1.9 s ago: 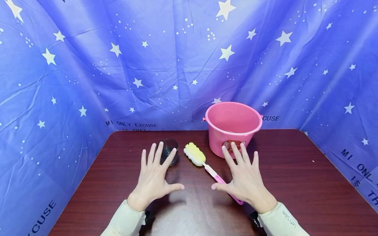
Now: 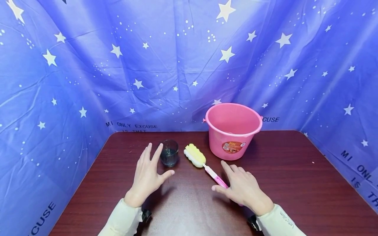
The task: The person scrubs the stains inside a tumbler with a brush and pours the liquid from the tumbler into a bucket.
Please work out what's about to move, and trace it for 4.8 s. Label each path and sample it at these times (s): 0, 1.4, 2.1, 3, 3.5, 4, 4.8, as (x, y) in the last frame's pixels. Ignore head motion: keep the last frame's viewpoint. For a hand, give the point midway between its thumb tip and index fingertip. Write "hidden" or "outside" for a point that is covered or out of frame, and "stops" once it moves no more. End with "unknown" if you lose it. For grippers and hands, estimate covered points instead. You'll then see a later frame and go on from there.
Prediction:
sponge brush with pink handle: (211, 173) (211, 173) (211, 173) (211, 173) (211, 171) (212, 169) (213, 166)
left hand: (173, 159) (166, 153) (169, 153) (172, 151) stops
right hand: (223, 175) (226, 186) (225, 187) (227, 185) (227, 184) (228, 181) (229, 176)

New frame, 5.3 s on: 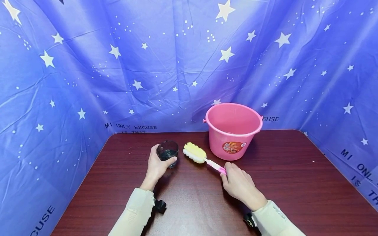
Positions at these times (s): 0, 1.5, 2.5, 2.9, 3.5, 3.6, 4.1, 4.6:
sponge brush with pink handle: (214, 165) (212, 160) (210, 159) (209, 159) (207, 161) (207, 161) (206, 160) (206, 157)
right hand: (230, 175) (228, 172) (226, 170) (225, 170) (223, 171) (223, 171) (222, 170) (219, 164)

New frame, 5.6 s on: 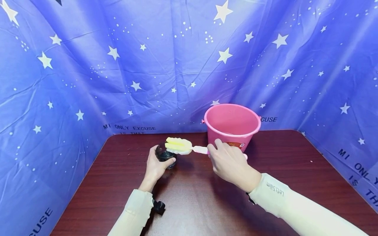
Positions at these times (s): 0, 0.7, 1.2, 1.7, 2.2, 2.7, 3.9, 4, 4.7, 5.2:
sponge brush with pink handle: (202, 150) (201, 143) (198, 138) (192, 134) (187, 130) (182, 130) (178, 131) (178, 132) stops
right hand: (219, 154) (218, 145) (213, 138) (206, 132) (197, 126) (192, 124) (185, 127) (185, 128) (185, 131) (184, 132)

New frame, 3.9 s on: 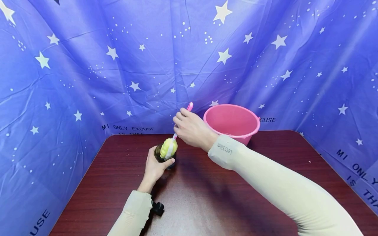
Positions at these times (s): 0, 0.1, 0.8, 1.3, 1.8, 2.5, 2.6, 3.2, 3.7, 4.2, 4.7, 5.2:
sponge brush with pink handle: (177, 132) (177, 132) (176, 134) (176, 135) (176, 136) (171, 138) (169, 138) (164, 138) (166, 136) (171, 136) stops
right hand: (184, 128) (184, 129) (184, 131) (184, 132) (184, 134) (175, 134) (173, 134) (167, 135) (170, 133) (175, 132) stops

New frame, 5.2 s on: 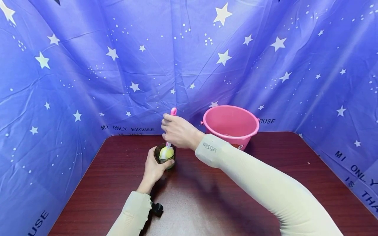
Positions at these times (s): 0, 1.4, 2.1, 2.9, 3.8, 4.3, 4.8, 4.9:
sponge brush with pink handle: (169, 138) (161, 137) (165, 136) (169, 137) (164, 139) (161, 139) (163, 137) (164, 137)
right hand: (174, 135) (163, 132) (168, 132) (173, 134) (166, 137) (162, 136) (166, 134) (167, 134)

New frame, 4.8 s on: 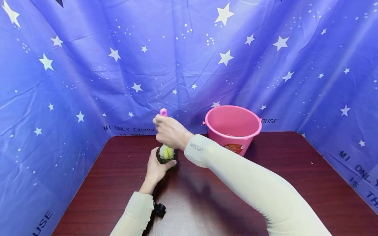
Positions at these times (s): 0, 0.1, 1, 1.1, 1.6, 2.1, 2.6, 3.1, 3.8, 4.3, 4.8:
sponge brush with pink handle: (165, 138) (166, 137) (172, 138) (171, 139) (169, 139) (167, 139) (168, 137) (173, 136) (174, 138) (170, 140) (166, 139)
right hand: (168, 135) (169, 135) (177, 137) (177, 138) (173, 137) (171, 136) (173, 136) (177, 135) (180, 138) (175, 139) (170, 137)

